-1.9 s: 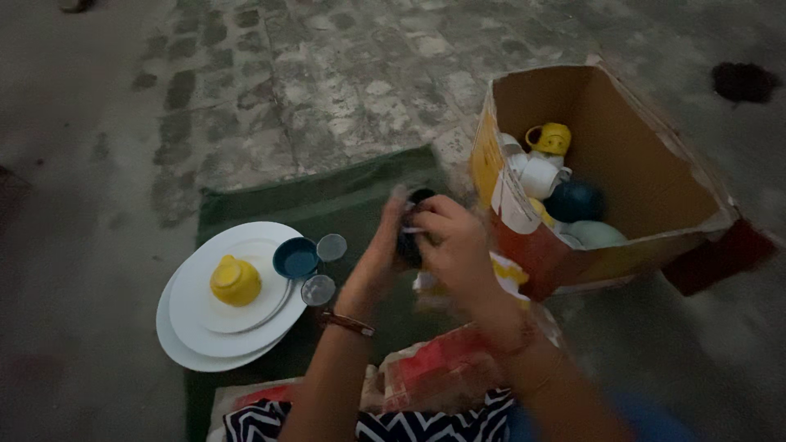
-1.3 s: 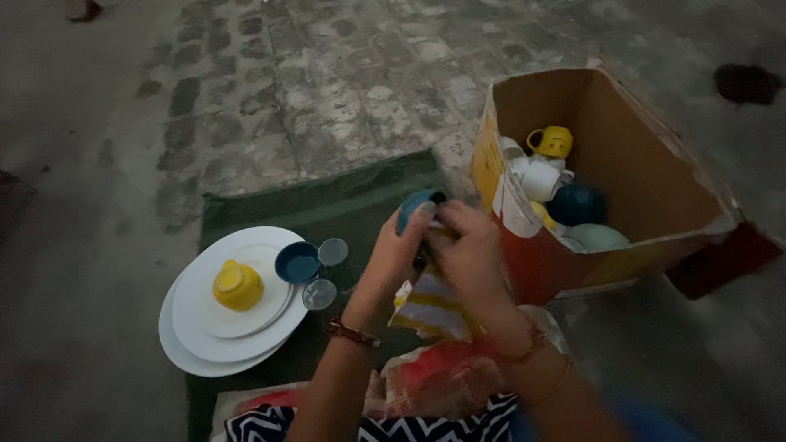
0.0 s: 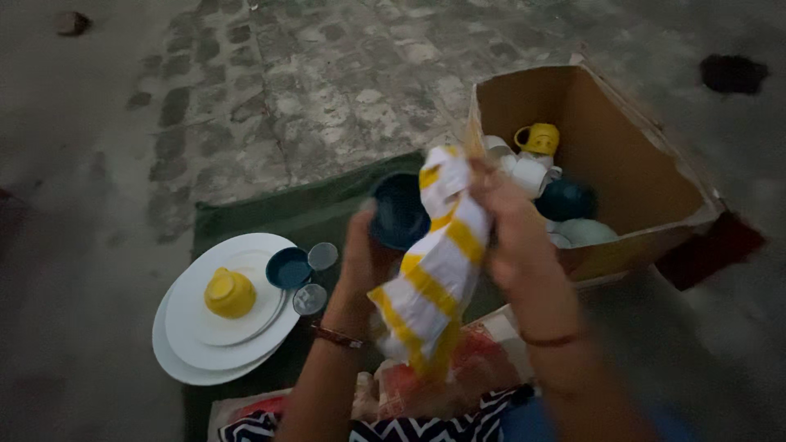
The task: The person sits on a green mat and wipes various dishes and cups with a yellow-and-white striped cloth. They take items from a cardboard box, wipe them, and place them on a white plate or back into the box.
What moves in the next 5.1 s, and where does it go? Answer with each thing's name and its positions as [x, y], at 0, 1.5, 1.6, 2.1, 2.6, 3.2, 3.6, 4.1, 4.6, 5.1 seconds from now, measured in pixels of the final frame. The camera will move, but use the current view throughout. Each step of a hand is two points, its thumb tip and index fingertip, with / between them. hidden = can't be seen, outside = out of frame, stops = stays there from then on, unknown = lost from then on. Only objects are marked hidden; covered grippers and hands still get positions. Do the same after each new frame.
yellow-and-white striped cloth: [436, 260] [396, 304] [402, 292] [409, 258] [393, 285] [410, 264] [409, 267] [405, 255] [397, 255] [403, 255]
small teal bowl: [399, 211] [383, 216] [389, 220] [402, 204] [323, 195] [288, 258] stops
left hand: [377, 204]/[412, 201] [372, 218]/[360, 215] [374, 218]/[357, 225] [381, 212]/[381, 226] [312, 220]/[313, 229] [275, 263]/[282, 286] [270, 256]/[261, 284] [401, 221]/[402, 236] [379, 215]/[389, 223] [390, 221]/[395, 228]
right hand: [477, 183]/[466, 163] [412, 225]/[418, 227] [417, 225]/[425, 218] [420, 215]/[421, 223] [398, 227]/[393, 234] [421, 210]/[415, 213] [421, 209]/[415, 210] [426, 195]/[420, 183] [560, 128]/[571, 124] [564, 191]/[571, 173]

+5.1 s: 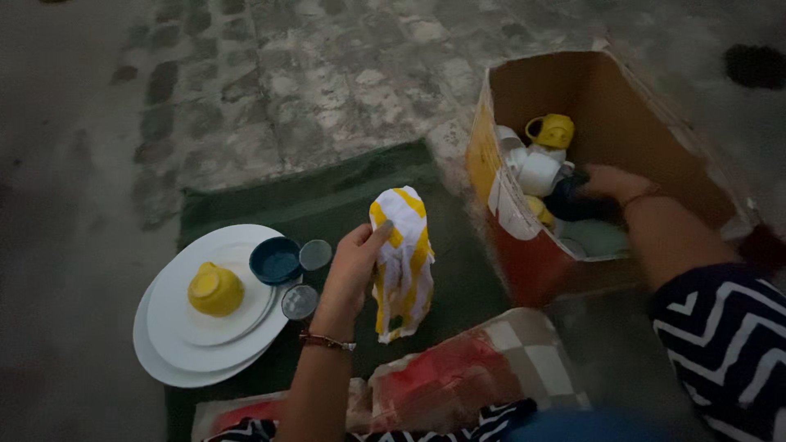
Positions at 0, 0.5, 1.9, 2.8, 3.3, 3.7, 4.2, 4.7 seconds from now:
yellow-and-white striped cloth: [402, 262] [402, 262] [402, 264] [418, 261] [415, 258] [409, 335] [427, 339] [428, 273]
small teal bowl: [575, 199] [577, 199] [571, 176] [365, 247] [374, 249] [398, 260] [397, 257] [378, 239]
left hand: [388, 224]/[393, 231] [386, 226]/[392, 233] [382, 231]/[370, 206] [330, 216]/[385, 215] [347, 214]/[391, 216] [389, 217]/[408, 223] [388, 218]/[407, 220] [338, 220]/[391, 219]
right hand: [571, 190]/[579, 171] [580, 196]/[584, 181] [572, 157]/[586, 153] [420, 250]/[421, 197] [404, 255]/[396, 229] [402, 263]/[396, 242] [410, 260]/[402, 239] [478, 201]/[455, 176]

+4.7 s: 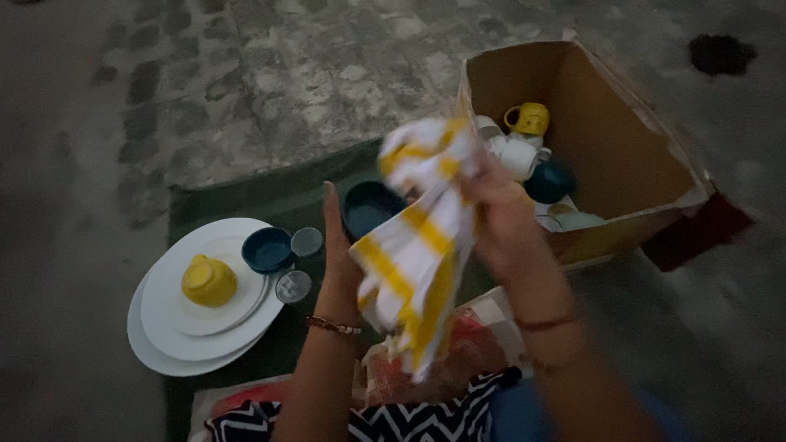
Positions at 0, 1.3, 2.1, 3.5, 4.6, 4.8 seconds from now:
yellow-and-white striped cloth: [420, 243] [432, 276] [414, 268] [431, 260] [403, 231] [399, 231]
small teal bowl: [372, 211] [391, 214] [363, 181] [268, 238] stops
left hand: [334, 198]/[383, 199] [370, 205]/[357, 220] [345, 206]/[353, 224] [242, 217]/[247, 253] [374, 199]/[380, 191] [374, 196]/[376, 185]
right hand: [464, 174]/[443, 153] [415, 219]/[417, 210] [396, 227]/[398, 223] [413, 206]/[415, 205] [538, 109]/[544, 106] [554, 162]/[564, 153]

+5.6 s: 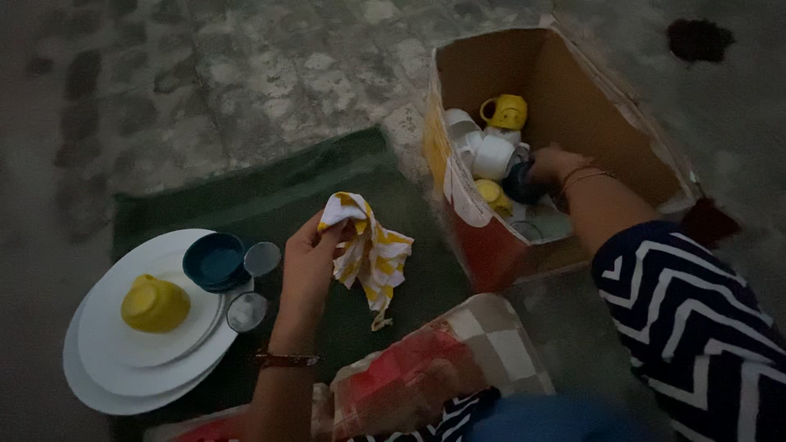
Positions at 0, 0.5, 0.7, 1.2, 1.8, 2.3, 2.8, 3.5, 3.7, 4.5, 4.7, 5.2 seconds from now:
yellow-and-white striped cloth: [366, 249] [368, 250] [369, 246] [353, 247] [360, 256] [353, 256] [354, 257] [362, 265] [359, 276] [348, 305] [351, 325] [357, 325]
small teal bowl: [526, 183] [520, 192] [521, 187] [457, 126] [289, 237] [280, 238] [283, 237] [295, 247] [298, 248] [306, 230] [314, 235] [325, 228]
left hand: [340, 219]/[344, 206] [340, 219]/[344, 206] [342, 218]/[342, 206] [294, 212]/[308, 204] [254, 217]/[307, 206] [242, 215]/[290, 206] [241, 216]/[286, 207] [256, 215]/[302, 211] [261, 216]/[305, 210] [291, 206]/[317, 192] [317, 204]/[333, 194] [306, 206]/[338, 189]
right hand: [533, 180]/[538, 165] [520, 191]/[535, 179] [522, 192]/[536, 183] [449, 162]/[455, 144] [344, 244]/[353, 178] [398, 219]/[373, 176] [395, 219]/[367, 174] [340, 259]/[333, 192] [347, 253]/[324, 205] [323, 230]/[309, 225] [339, 237]/[331, 219] [340, 226]/[341, 211]

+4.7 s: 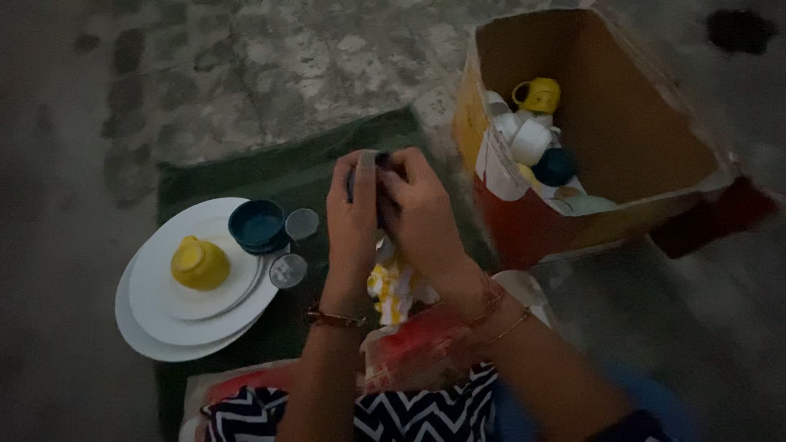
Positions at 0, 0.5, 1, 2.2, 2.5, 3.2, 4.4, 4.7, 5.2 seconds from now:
yellow-and-white striped cloth: [392, 285] [399, 284] [405, 252] [394, 267] [404, 278] [413, 242] [351, 215] [346, 207] [358, 204]
small teal bowl: [368, 187] [378, 180] [378, 180] [366, 182] [310, 188] [250, 218] stops
left hand: [364, 164]/[376, 158] [354, 165]/[383, 152] [382, 183]/[379, 154] [341, 176]/[338, 156] [279, 191]/[284, 196] [236, 224]/[226, 235] [336, 175]/[343, 178] [330, 168]/[343, 182] [346, 177]/[357, 187]
right hand: [382, 199]/[376, 180] [386, 187]/[387, 172] [406, 171]/[389, 179] [380, 192]/[374, 212] [362, 225]/[361, 239] [399, 181]/[394, 176] [451, 123]/[449, 103] [543, 63]/[547, 58] [568, 160]/[583, 156]

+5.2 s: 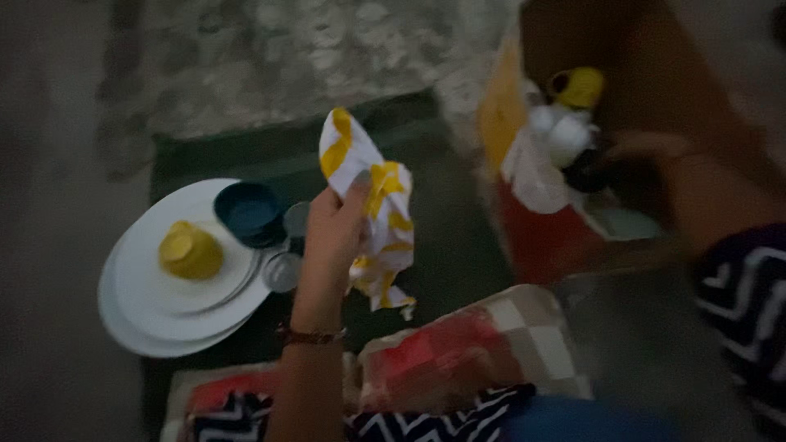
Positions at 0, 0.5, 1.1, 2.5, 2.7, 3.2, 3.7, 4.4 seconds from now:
yellow-and-white striped cloth: [376, 211] [366, 214] [364, 216] [406, 297] [419, 244] [442, 238] [425, 291] [429, 315]
small teal bowl: [589, 169] [588, 191] [592, 193] [386, 200] [374, 205] [387, 219] [423, 242] [445, 239]
left hand: [365, 180]/[375, 191] [336, 178]/[349, 177] [329, 176]/[346, 170] [323, 188]/[395, 176] [314, 189]/[384, 172] [318, 181]/[393, 178] [405, 195]/[435, 199] [429, 211]/[448, 202]
right hand: [604, 170]/[621, 166] [599, 188]/[612, 181] [597, 189]/[609, 177] [410, 247]/[403, 221] [417, 242]/[437, 168] [479, 197]/[489, 168] [419, 240]/[428, 226] [434, 252]/[439, 231]

